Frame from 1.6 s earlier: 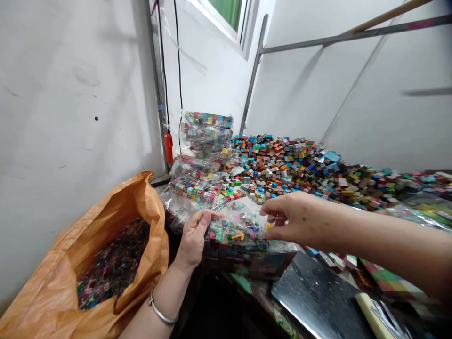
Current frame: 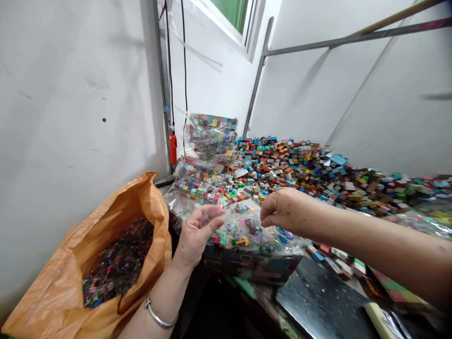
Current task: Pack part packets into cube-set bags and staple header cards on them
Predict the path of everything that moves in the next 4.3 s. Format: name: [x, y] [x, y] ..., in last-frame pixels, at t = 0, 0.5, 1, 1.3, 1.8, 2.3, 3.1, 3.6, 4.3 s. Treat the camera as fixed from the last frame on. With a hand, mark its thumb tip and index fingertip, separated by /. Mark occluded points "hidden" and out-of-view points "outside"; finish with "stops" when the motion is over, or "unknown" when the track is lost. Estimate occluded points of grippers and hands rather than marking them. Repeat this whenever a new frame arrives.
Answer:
clear plastic bag with colorful cube set and part packets: [251, 247] [253, 251] [269, 250] [272, 241] [280, 269] [279, 273] [279, 265] [283, 270] [286, 274]
left hand: [222, 218]/[219, 207] [210, 242]/[197, 222] [245, 289]/[266, 293] [247, 256]/[263, 254] [247, 245]/[240, 246] outside outside/[336, 306] outside/[346, 337] outside
right hand: [265, 221]/[263, 225] [268, 216]/[268, 218] [276, 212]/[267, 196] [312, 215]/[301, 195] [329, 289]/[328, 289] [339, 307]/[330, 294] [333, 319]/[328, 302] [338, 320]/[333, 301] [346, 329]/[338, 314]

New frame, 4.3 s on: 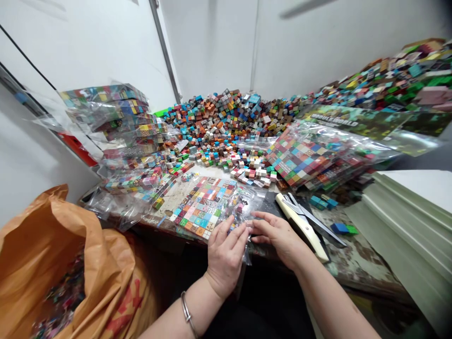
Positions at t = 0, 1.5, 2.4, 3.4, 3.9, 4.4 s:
left hand: [243, 240]/[252, 229] [238, 241]/[247, 233] [236, 240]/[242, 229] [239, 242]/[245, 227] [246, 241]/[247, 245] [236, 246]/[239, 230]
right hand: [253, 220]/[251, 214] [255, 215]/[250, 218] [245, 223]/[246, 225] stops

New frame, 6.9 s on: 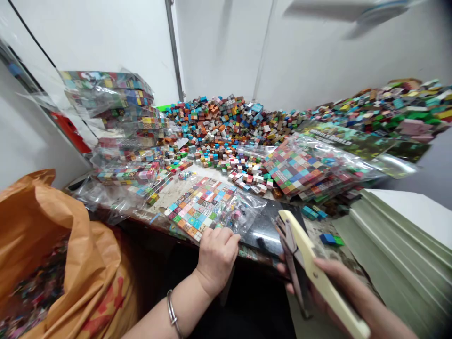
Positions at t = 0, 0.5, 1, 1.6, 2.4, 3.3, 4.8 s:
cream plier stapler: [314, 268] [289, 278] [277, 265] [272, 255] [267, 259] [276, 257] [261, 276]
right hand: [310, 257]/[288, 257] [275, 273]/[268, 272] [267, 265]/[260, 260] [256, 253]/[267, 266] [263, 270]/[262, 267] [276, 267]/[272, 266] [263, 266]/[241, 270]

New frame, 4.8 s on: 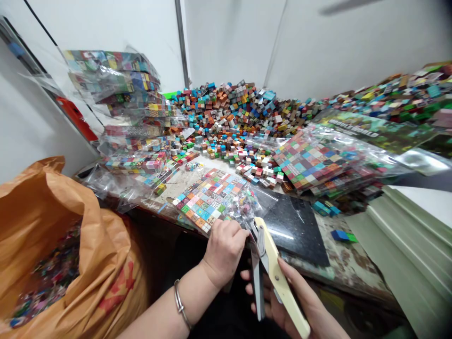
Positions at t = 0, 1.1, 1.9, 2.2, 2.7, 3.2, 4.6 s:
clear plastic bag with colorful cube set and part packets: [216, 201] [217, 201] [214, 199] [217, 199] [216, 201] [217, 204] [208, 211]
cream plier stapler: [274, 271] [287, 267] [324, 265] [315, 220] [302, 216] stops
left hand: [246, 235]/[248, 235] [242, 234]/[243, 238] [236, 227]/[237, 232] [237, 231]/[240, 235] [233, 237]/[239, 239] [231, 257]/[236, 247] [219, 240]/[224, 246]
right hand: [274, 260]/[251, 263] [287, 280]/[278, 258] [324, 280]/[320, 274] [318, 231]/[317, 217] [266, 236]/[256, 236] [242, 230]/[239, 235] [308, 217]/[321, 207]

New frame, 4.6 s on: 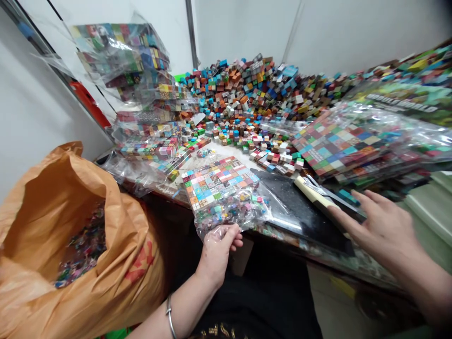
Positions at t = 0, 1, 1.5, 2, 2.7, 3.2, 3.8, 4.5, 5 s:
cream plier stapler: [325, 202] hidden hidden hidden [266, 270] [267, 277] [266, 275] [263, 267] [258, 266]
left hand: [237, 224]/[241, 230] [237, 224]/[242, 232] [237, 224]/[242, 234] [236, 224]/[241, 236] [234, 225]/[240, 237] [234, 224]/[239, 238] [234, 224]/[237, 241] stops

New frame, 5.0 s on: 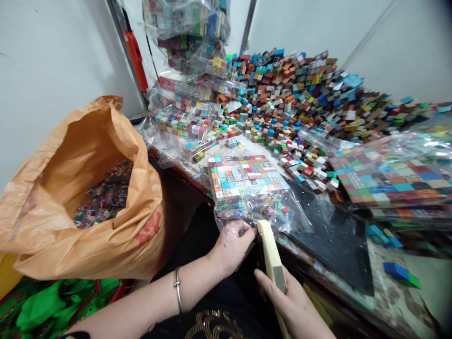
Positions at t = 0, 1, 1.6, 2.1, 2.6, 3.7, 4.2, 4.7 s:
clear plastic bag with colorful cube set and part packets: [250, 192] [252, 194] [252, 194] [251, 195] [251, 194] [273, 174] stops
cream plier stapler: [275, 272] [269, 265] [271, 268] [300, 290] [352, 230] [355, 234] stops
left hand: [256, 229]/[256, 242] [281, 257]/[272, 256] [285, 260]/[276, 251] [250, 222]/[258, 229] [259, 226]/[264, 228] unknown
right hand: [259, 270]/[258, 274] [257, 268]/[254, 269] [255, 266]/[252, 257] [290, 305]/[285, 299] [340, 238]/[353, 227] [342, 168]/[337, 175] outside outside

